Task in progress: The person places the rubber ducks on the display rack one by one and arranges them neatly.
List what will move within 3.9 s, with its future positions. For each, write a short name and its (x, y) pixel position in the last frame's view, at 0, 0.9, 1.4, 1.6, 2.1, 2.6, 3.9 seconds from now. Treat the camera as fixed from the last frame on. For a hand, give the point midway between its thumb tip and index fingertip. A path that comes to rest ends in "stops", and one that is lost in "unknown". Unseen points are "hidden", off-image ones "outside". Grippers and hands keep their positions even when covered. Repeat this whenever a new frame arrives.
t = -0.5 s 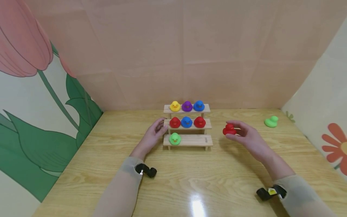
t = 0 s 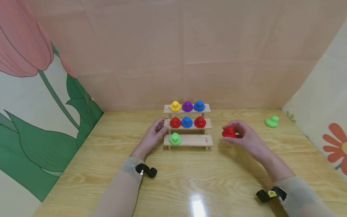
red rubber duck: (229, 133) (214, 137) (203, 139) (199, 139) (193, 140) stops
right hand: (231, 131) (217, 137) (205, 140) (202, 140) (195, 140) (194, 140) (198, 142)

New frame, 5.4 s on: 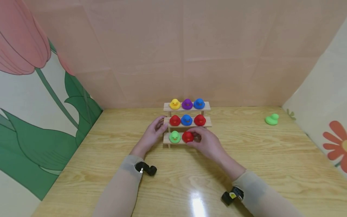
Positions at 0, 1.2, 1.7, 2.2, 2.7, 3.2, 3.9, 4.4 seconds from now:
right hand: (193, 139) (212, 134) (240, 127) (265, 119) (271, 115) (275, 113) (278, 114) (277, 116)

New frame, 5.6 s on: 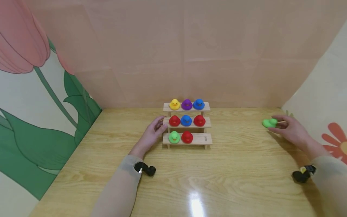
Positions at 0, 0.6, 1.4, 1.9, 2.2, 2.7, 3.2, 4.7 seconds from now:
green rubber duck: (269, 124) (263, 124) (263, 125) (261, 126) (256, 125) (243, 124) (226, 127) (201, 138)
right hand: (276, 123) (273, 123) (269, 123) (266, 125) (260, 124) (248, 122) (232, 126) (207, 137)

